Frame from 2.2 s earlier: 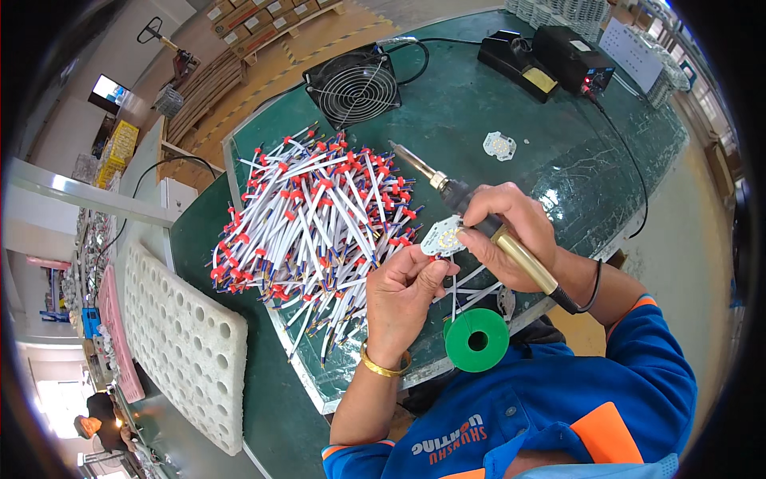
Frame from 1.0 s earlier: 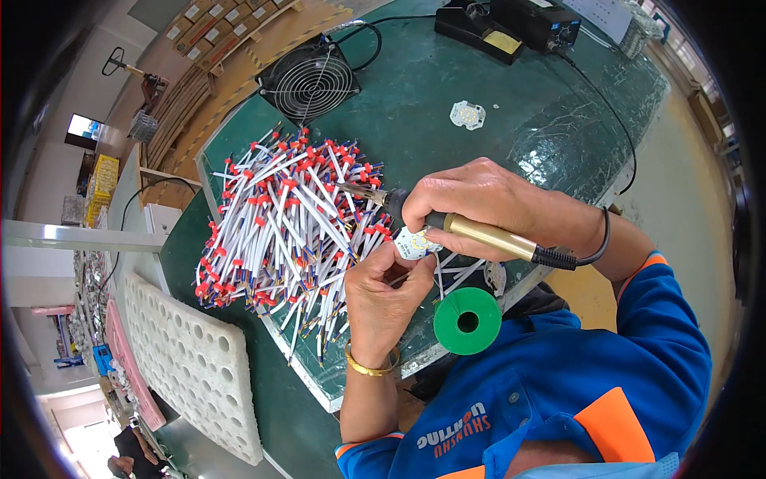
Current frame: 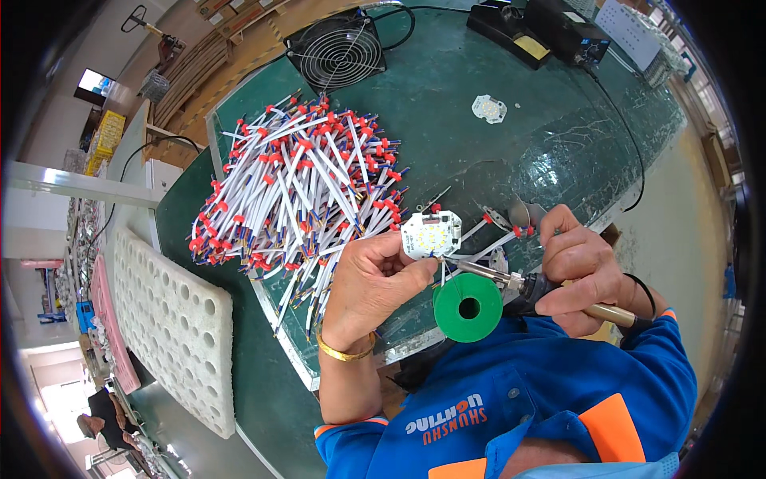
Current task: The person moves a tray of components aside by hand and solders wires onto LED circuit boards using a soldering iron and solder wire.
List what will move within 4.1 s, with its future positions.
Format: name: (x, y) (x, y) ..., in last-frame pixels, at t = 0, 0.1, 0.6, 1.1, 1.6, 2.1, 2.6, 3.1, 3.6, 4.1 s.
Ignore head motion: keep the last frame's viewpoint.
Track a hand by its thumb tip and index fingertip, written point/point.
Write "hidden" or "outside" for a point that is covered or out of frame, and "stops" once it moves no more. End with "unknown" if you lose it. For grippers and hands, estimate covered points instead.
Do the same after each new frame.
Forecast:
soldering iron with gold handle: (541, 290) (540, 289) (538, 283) (533, 276) (466, 214) (475, 204) (497, 202) (509, 220) (513, 220) (507, 223)
white LED circuit board: (431, 235) (431, 236) (434, 235) (430, 226) (434, 234) (440, 220) (449, 207) (462, 220) stops
white wire with red grommet: hidden hidden hidden hidden (406, 255) hidden hidden hidden (446, 226) (445, 224)
left hand: (430, 266)/(433, 246) (432, 268)/(433, 246) (432, 269)/(435, 245) (433, 255)/(432, 249) (439, 259)/(436, 251) (434, 242)/(429, 218) (429, 233)/(434, 218) (443, 231)/(449, 227) (449, 233)/(448, 221) (442, 231)/(444, 216)
right hand: (551, 304)/(542, 309) (550, 300)/(540, 312) (545, 292)/(535, 304) (541, 284)/(534, 292) (445, 234)/(442, 210) (455, 222)/(456, 211) (460, 212)/(481, 204) (471, 225)/(494, 218) (478, 227)/(499, 218) (475, 228)/(495, 226)

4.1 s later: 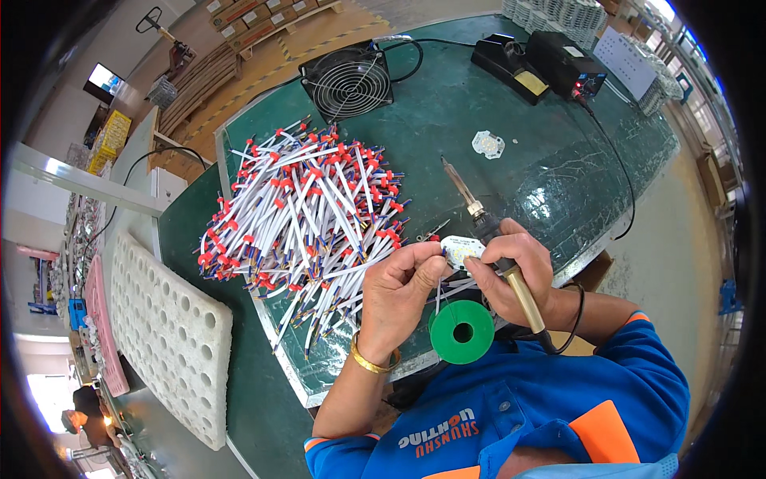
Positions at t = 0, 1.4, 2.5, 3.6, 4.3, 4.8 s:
soldering iron with gold handle: (500, 254) (533, 317) (509, 256) (483, 235) (524, 156) (501, 151)
white LED circuit board: (462, 251) (459, 288) (447, 275) (448, 261) (480, 259) (480, 259)
white wire with red grommet: (443, 254) (415, 300) (426, 272) (423, 264) (453, 270) (448, 285)
left hand: (440, 260)/(442, 246) (432, 294)/(430, 290) (422, 276)/(426, 274) (422, 256)/(429, 256) (443, 265)/(449, 253) (421, 254)/(412, 229)
right hand: (470, 258)/(489, 257) (540, 324)/(532, 337) (498, 272)/(495, 264) (457, 251)/(460, 236) (502, 159)/(506, 140) (490, 167)/(492, 144)

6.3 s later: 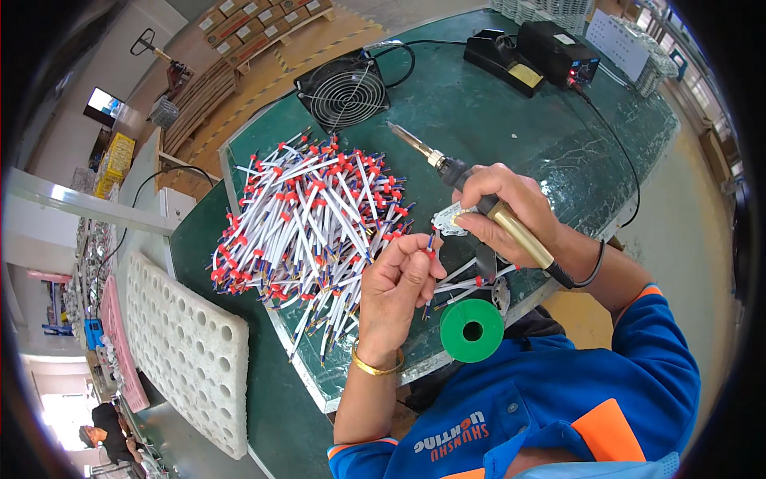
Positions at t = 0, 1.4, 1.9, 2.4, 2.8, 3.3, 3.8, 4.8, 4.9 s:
soldering iron with gold handle: (488, 204) (469, 222) (469, 230) (543, 287) (535, 331) (528, 334) (535, 330) (540, 324) (537, 304)
white LED circuit board: (452, 219) (442, 238) (442, 247) (440, 271) stops
white wire with red grommet: (429, 268) (426, 257) (422, 262) (419, 292) (425, 295) (423, 296) (425, 294) stops
left hand: (421, 249)/(434, 240) (431, 256)/(430, 242) (431, 263)/(433, 257) (425, 294)/(427, 293) (433, 298)/(436, 293) (435, 297)/(437, 293) (434, 295)/(435, 295) stops
right hand: (460, 223)/(466, 198) (449, 242)/(449, 220) (449, 251)/(450, 228) (531, 326)/(533, 291) (535, 351)/(533, 347) (525, 344)/(523, 345) (536, 336)/(532, 343) (537, 333)/(534, 335) (529, 319)/(529, 315)

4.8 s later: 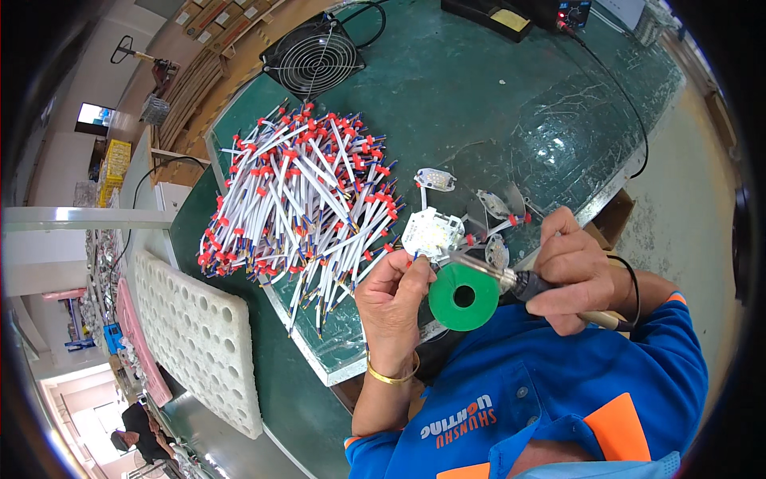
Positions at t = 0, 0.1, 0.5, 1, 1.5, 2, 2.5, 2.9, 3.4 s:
soldering iron with gold handle: (539, 289) (534, 266) (453, 203) (469, 217) (495, 225) (544, 285) (542, 288) (529, 273) (477, 221)
white LED circuit board: (432, 235) (431, 232) (432, 224) (434, 229) (446, 240) (454, 252) (455, 253) (449, 245) (442, 228)
white wire with red grommet: (414, 257) (414, 253) (408, 238) (418, 238) (418, 249) (408, 278) (407, 281) (404, 265) (422, 229)
left hand: (419, 260)/(423, 260) (418, 256)/(422, 256) (421, 240)/(419, 226) (413, 245)/(419, 223) (417, 256)/(420, 235) (424, 266)/(430, 249) (427, 268)/(434, 251) (420, 259)/(426, 245) (417, 232)/(424, 216)
right hand: (537, 299)/(532, 303) (527, 283)/(524, 279) (437, 220)/(434, 204) (444, 228)/(449, 224) (477, 255)/(481, 239) (548, 300)/(543, 310) (544, 294)/(532, 308) (530, 281)/(520, 290) (460, 233)/(457, 220)

